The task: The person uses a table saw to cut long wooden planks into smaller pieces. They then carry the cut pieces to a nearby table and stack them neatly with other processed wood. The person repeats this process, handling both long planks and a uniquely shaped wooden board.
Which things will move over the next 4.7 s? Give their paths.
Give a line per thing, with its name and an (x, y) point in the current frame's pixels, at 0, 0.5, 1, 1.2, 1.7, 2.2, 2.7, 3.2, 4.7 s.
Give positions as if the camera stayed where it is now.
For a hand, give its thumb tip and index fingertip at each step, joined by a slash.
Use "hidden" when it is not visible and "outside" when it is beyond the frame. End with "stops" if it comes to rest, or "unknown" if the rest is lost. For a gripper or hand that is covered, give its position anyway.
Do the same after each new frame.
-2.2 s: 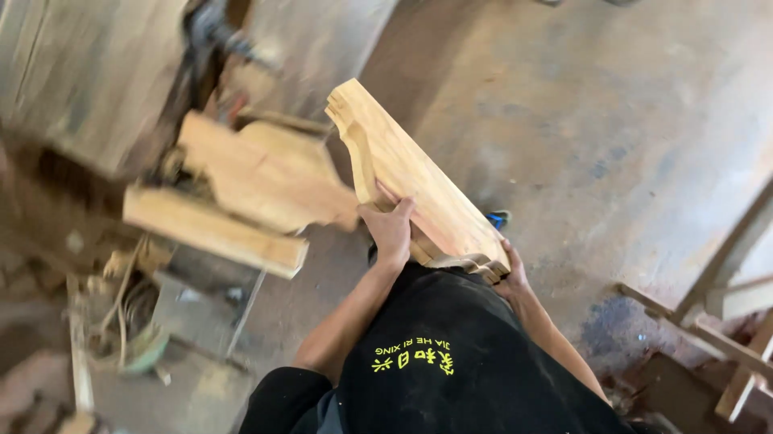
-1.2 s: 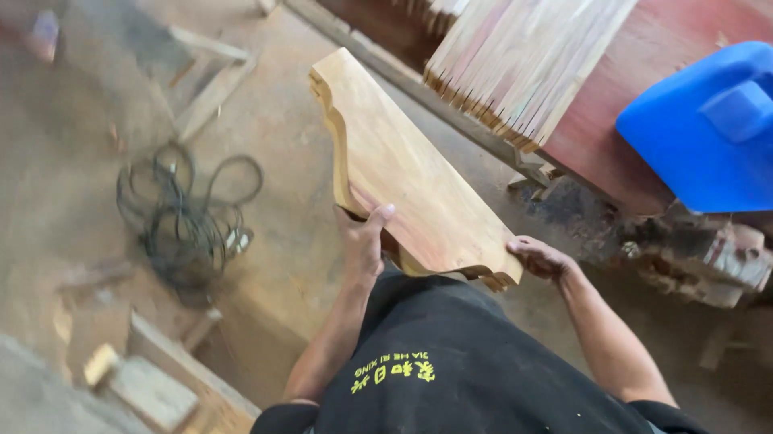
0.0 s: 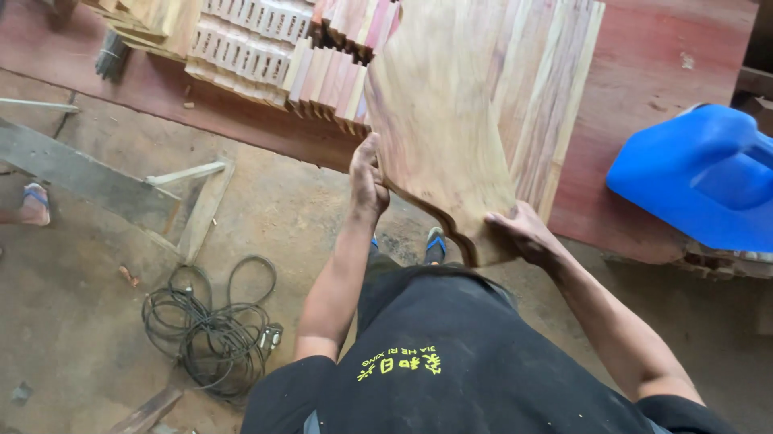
stack of curved wooden boards: (441, 121) (351, 44) (327, 58) (338, 72) (343, 118) stops
left hand: (378, 134)/(377, 131) (333, 81)/(316, 83) (298, 221)/(290, 220) (312, 291)/(301, 293) (433, 389)/(426, 403) outside outside outside outside
right hand: (471, 217)/(481, 223) (351, 120)/(367, 142) (328, 107)/(374, 99) (334, 121)/(377, 95) (374, 129)/(375, 107) (395, 353)/(388, 342) outside outside outside

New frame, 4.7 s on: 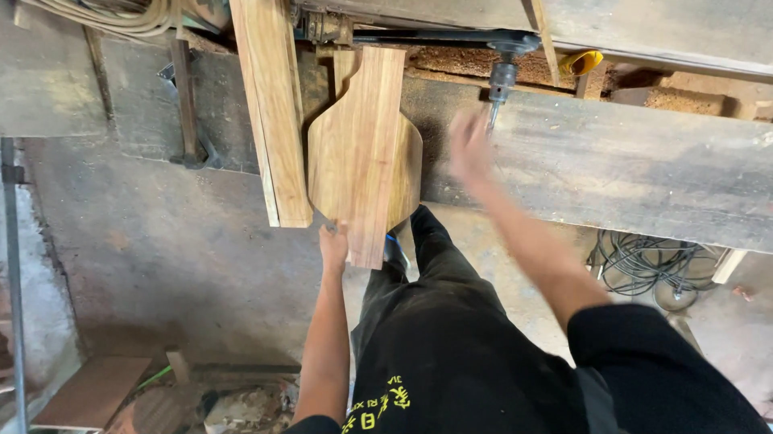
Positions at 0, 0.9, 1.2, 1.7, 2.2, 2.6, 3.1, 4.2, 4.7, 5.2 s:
curved wooden board: (360, 157) (381, 157) (366, 164) (363, 234) (487, 376) outside outside outside outside outside
curved wooden board: (408, 166) (430, 158) (422, 168) (460, 268) outside outside outside outside outside outside
left hand: (344, 221)/(329, 224) (350, 208)/(347, 203) (337, 210)/(335, 201) (329, 304)/(310, 272) (474, 411)/(457, 407) outside outside outside outside outside
right hand: (458, 116)/(462, 122) (418, 185)/(418, 184) (408, 196)/(413, 191) (487, 331)/(496, 326) outside outside outside outside outside outside

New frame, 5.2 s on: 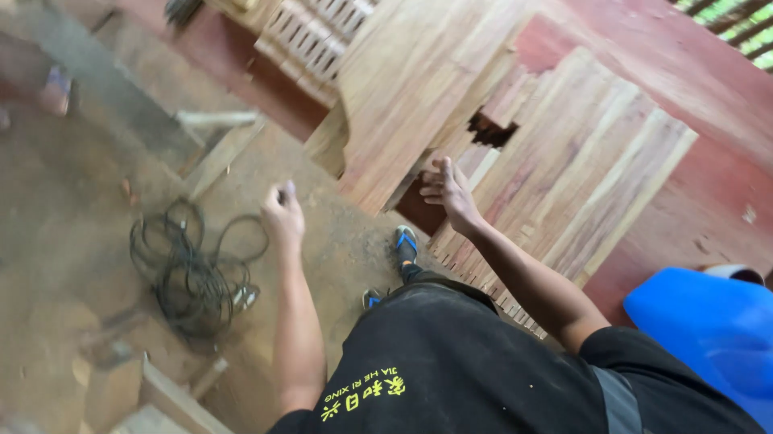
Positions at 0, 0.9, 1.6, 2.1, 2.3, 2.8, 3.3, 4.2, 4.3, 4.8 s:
left hand: (292, 190)/(297, 193) outside outside outside outside outside outside outside outside outside
right hand: (446, 159)/(433, 165) (352, 402)/(357, 390) outside outside outside outside outside outside outside outside

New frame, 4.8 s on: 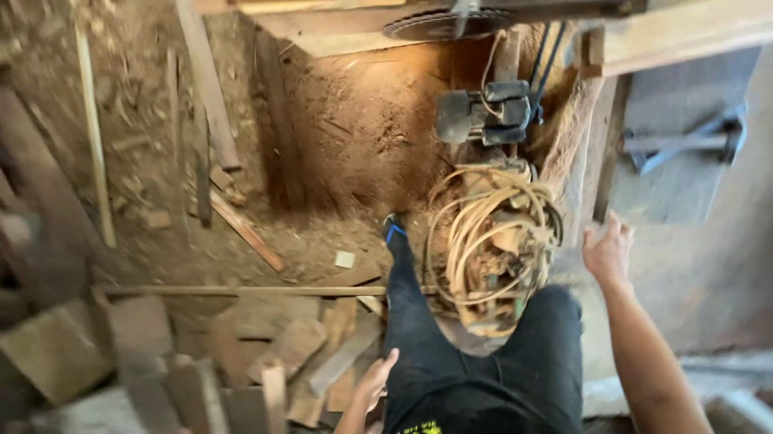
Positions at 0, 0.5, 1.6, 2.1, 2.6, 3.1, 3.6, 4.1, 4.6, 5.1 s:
long wooden plank: (688, 30) (688, 30) (688, 30) (671, 50) (648, 50) (703, 52) (665, 100) (656, 107) (658, 105) (667, 88)
left hand: (394, 349)/(400, 361) (359, 310)/(357, 316) outside outside outside outside outside outside outside outside
right hand: (588, 231)/(611, 213) (525, 294)/(544, 281) (505, 142)/(510, 151) (672, 25)/(686, 71) (644, 20)/(677, 61) (726, 35)/(712, 44) (652, 84)/(669, 119) (674, 94)/(663, 102) (668, 97)/(660, 100) (656, 85)/(672, 86)

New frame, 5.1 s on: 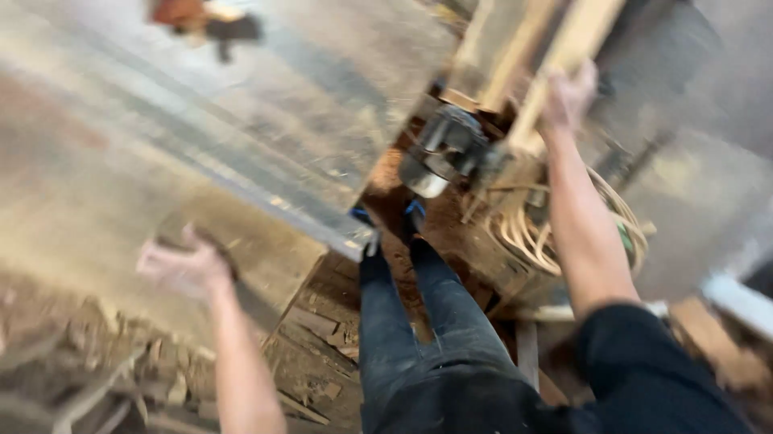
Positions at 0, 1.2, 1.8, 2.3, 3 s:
long wooden plank: (568, 60) (214, 274) (180, 317) (207, 355) (239, 384)
left hand: (182, 221)/(153, 234) (314, 329)/(303, 309) (323, 326)/(313, 309) (201, 319)/(113, 362) (202, 362)/(165, 376)
right hand: (555, 72)/(570, 56) (277, 252)/(273, 256) (249, 350)/(249, 324) (355, 303)/(302, 306) (363, 285)/(337, 279)

